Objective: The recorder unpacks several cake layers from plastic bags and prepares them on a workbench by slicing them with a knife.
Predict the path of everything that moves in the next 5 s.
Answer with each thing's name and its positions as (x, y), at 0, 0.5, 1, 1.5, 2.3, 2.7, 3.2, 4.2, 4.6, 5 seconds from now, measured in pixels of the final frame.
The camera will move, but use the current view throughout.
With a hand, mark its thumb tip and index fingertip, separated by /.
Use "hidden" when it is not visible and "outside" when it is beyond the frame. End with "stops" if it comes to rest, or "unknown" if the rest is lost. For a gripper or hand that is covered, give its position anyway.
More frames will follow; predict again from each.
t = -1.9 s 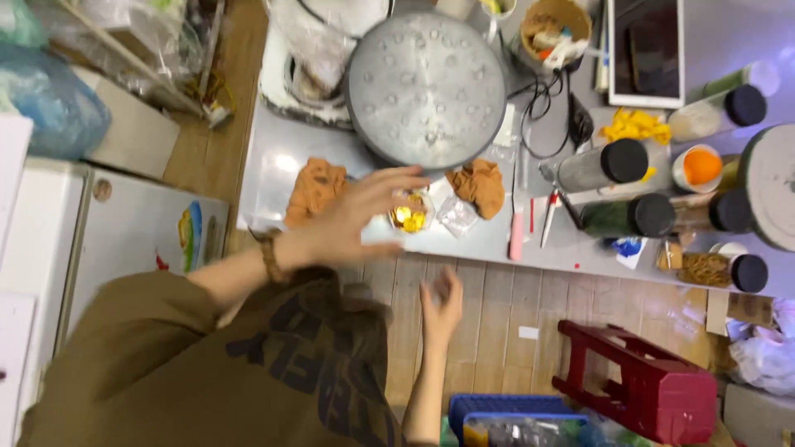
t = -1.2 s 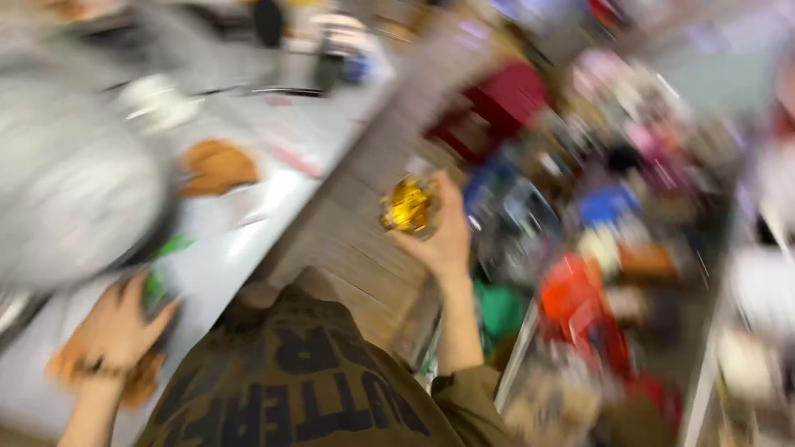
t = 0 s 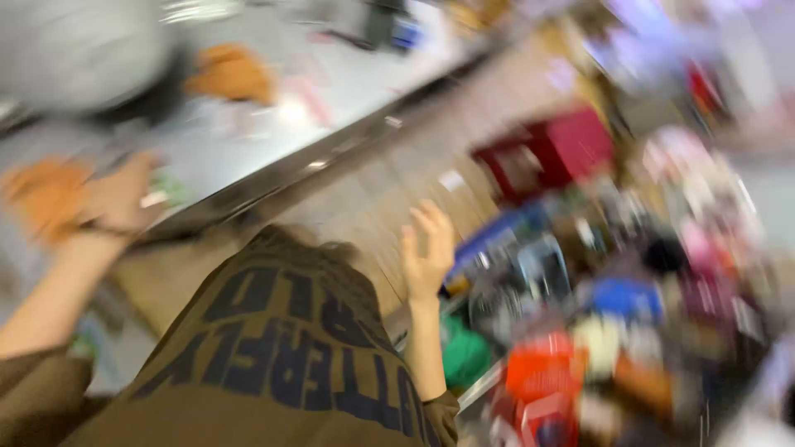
green-handled scissors: (164, 192) outside outside outside outside outside outside stops
round metal cake turntable: (75, 43) (75, 43) (75, 43) outside outside outside outside outside outside outside
large stained orange cloth: (47, 196) (47, 196) outside outside stops
grey rag: hidden outside (70, 154) (48, 154) stops
packet of miniature dollar bills: outside outside outside outside outside outside outside outside outside (11, 35)
left hand: (174, 198)/(170, 160) (125, 279)/(67, 213) (53, 179)/(16, 144) (74, 133)/outside (49, 45)/outside (64, 65)/(56, 21) (63, 76)/(40, 10) (77, 41)/outside outside (37, 32)/(21, 26)
right hand: (405, 232)/(415, 216) (162, 232)/(158, 218) (112, 226)/(122, 227) (157, 199)/(166, 201) (287, 54)/(306, 19) outside outside outside outside outside

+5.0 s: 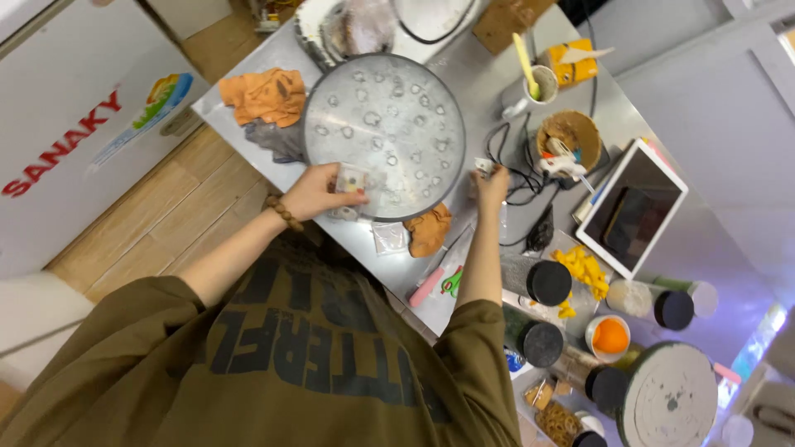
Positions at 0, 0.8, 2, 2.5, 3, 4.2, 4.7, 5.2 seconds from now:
round metal cake turntable: (384, 137) (384, 137) (384, 137) (384, 137) (384, 137) (384, 137) (384, 137) (420, 256)
small orange cloth: (427, 231) (427, 231) (427, 231) (427, 231) (427, 231) (427, 231) (420, 346) (478, 291)
packet of miniature dollar bills: (352, 190) (407, 198) (378, 217) (385, 352) outside hidden hidden hidden
miniature dollar bill strip: (484, 168) (489, 164) (411, 274) (402, 389) outside hidden hidden hidden
small square clear sachet: (389, 237) (389, 237) (407, 275) (396, 393) outside hidden hidden hidden
left hand: (362, 201)/(363, 183) (412, 219)/(410, 198) (378, 220)/(367, 216) (386, 357)/(391, 345) outside outside (345, 340)/(354, 328) (344, 276)/(388, 277)
right hand: (475, 170)/(495, 165) (495, 163)/(529, 140) (401, 275)/(413, 271) (416, 423)/(416, 405) outside outside (394, 339)/(426, 318) (463, 292)/(476, 275)

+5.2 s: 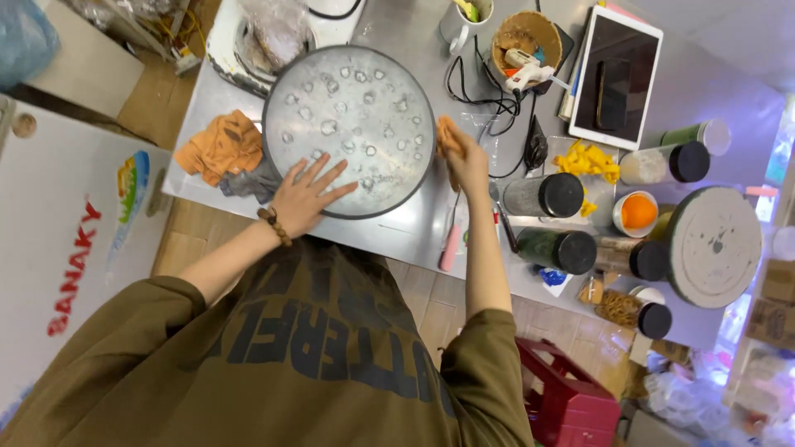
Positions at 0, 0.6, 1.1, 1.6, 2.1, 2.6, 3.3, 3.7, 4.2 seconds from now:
green-handled scissors: (458, 227) (458, 227) (458, 227) (458, 227) (458, 227) (458, 227) (458, 227) (457, 227) (420, 232)
round metal cake turntable: (349, 132) (354, 106) (368, 95) (368, 95) (368, 95) (308, 146) (304, 146) (301, 142) (310, 133)
small orange cloth: (446, 134) (400, 215) (415, 178) (248, 299) (409, 182) (395, 163) stops
black-lidded jar of dark green contents: (556, 248) (556, 248) (556, 248) (556, 248) (556, 248) (556, 248) (556, 248) (556, 248) (517, 256)
left hand: (318, 210)/(355, 183) (336, 185)/(364, 150) (272, 265)/(272, 238) (252, 302)/(254, 280) (282, 277)/(289, 259) (304, 210)/(333, 187) (304, 210)/(336, 189) (298, 211)/(333, 187) (316, 202)/(344, 178)
right hand: (447, 152)/(448, 126) (407, 233)/(396, 210) (422, 189)/(419, 167) (265, 289)/(244, 277) (395, 206)/(409, 174) (419, 281)/(411, 255) (447, 242)/(460, 234) (451, 236)/(468, 229) (505, 258)/(556, 239)

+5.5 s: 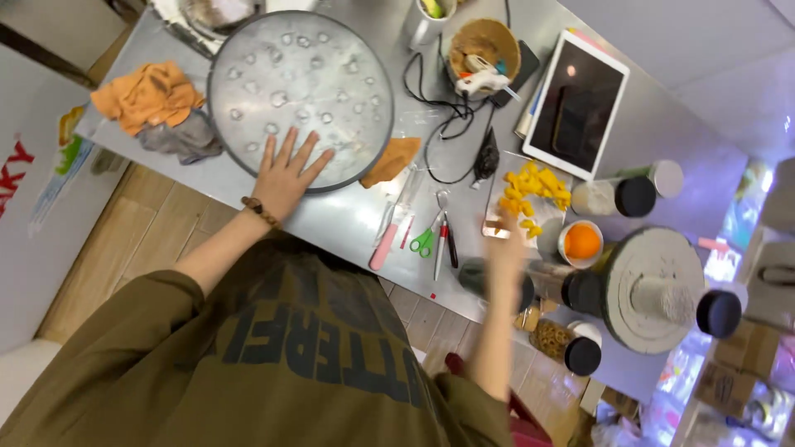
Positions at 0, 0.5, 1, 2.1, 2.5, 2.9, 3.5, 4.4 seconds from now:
round metal cake turntable: (299, 101) (264, 87) (180, 98) outside stops
clear plastic wrapper: (416, 122) (387, 94) (357, 66) outside hidden hidden hidden hidden
crumpled clear plastic bag with crumbs: (224, 10) (224, 10) (224, 10) (126, 27) (126, 36) (120, 44) (131, 53) (149, 67)
left hand: (300, 171)/(331, 151) (274, 161)/(307, 140) (269, 179)/(270, 128) (59, 34)/(50, 4) (38, 51)/(39, 19) (47, 57)/(33, 1) (97, 41)/(79, 13) (100, 40)/(104, 27)
right hand: (497, 218)/(511, 211) (440, 166)/(455, 153) (412, 86)/(424, 92) (50, 51)/(44, 33) (75, 23)/(74, 14) (81, 23)/(83, 13) (57, 44)/(65, 10) (93, 87)/(93, 61)

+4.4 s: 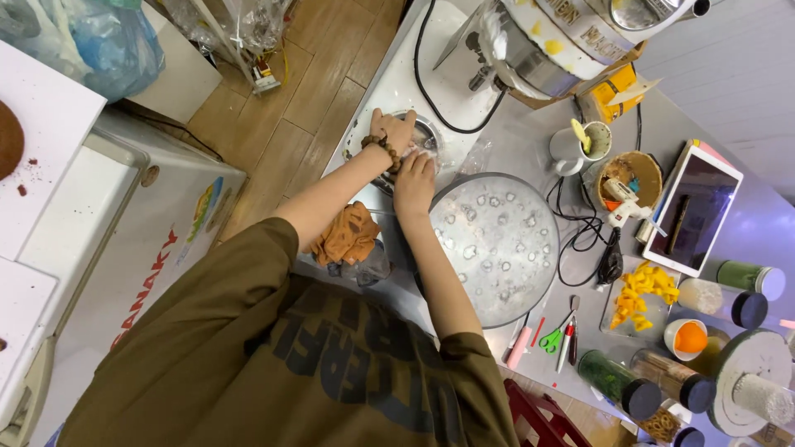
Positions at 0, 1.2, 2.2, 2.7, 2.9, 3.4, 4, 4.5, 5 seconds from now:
crumpled clear plastic bag with crumbs: (417, 144) (407, 148) (413, 141) (415, 137) (417, 156) (418, 140) (400, 154) (398, 136) (395, 140)
left hand: (405, 130)/(406, 119) (397, 183)/(399, 145) (424, 176)/(430, 144) (411, 155)/(418, 148) (413, 156)/(418, 149) (413, 140)/(416, 136) (392, 161)/(393, 156) (392, 143)/(394, 134) (401, 178)/(406, 157)
right hand: (408, 171)/(418, 152) (414, 135)/(426, 131) (485, 141)/(489, 138) (435, 123)/(434, 119) (419, 140)/(417, 130) (412, 168)/(417, 148) (388, 175)/(401, 152) (391, 157)/(402, 139) (492, 308)/(504, 295)

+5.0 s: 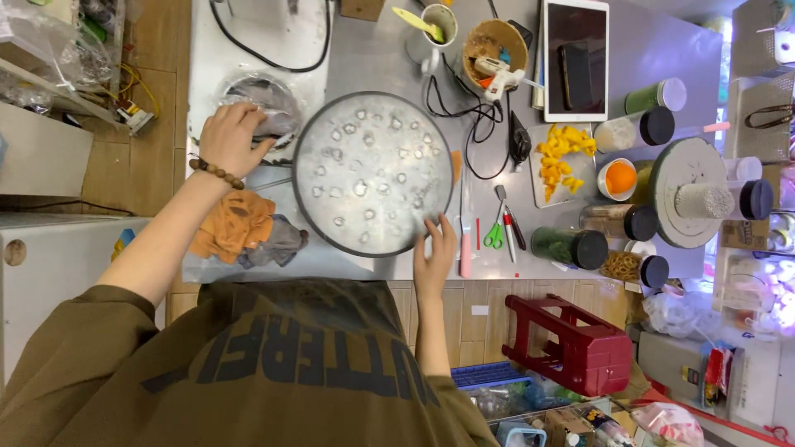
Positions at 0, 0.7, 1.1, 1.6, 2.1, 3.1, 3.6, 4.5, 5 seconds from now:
round metal cake turntable: (373, 174) (412, 178) (375, 184) (357, 223) (299, 362) hidden hidden hidden hidden
crumpled clear plastic bag with crumbs: (265, 109) (193, 89) (193, 89) (193, 89) (193, 89) hidden hidden hidden hidden
left hand: (269, 142)/(262, 117) (328, 202)/(303, 190) (346, 226)/(283, 212) (333, 234)/(268, 220) (222, 336)/(187, 332) outside outside outside outside
right hand: (418, 236)/(423, 218) (445, 192)/(445, 173) (433, 200)/(419, 191) (449, 168)/(446, 144) (344, 282)/(340, 263) outside outside outside outside

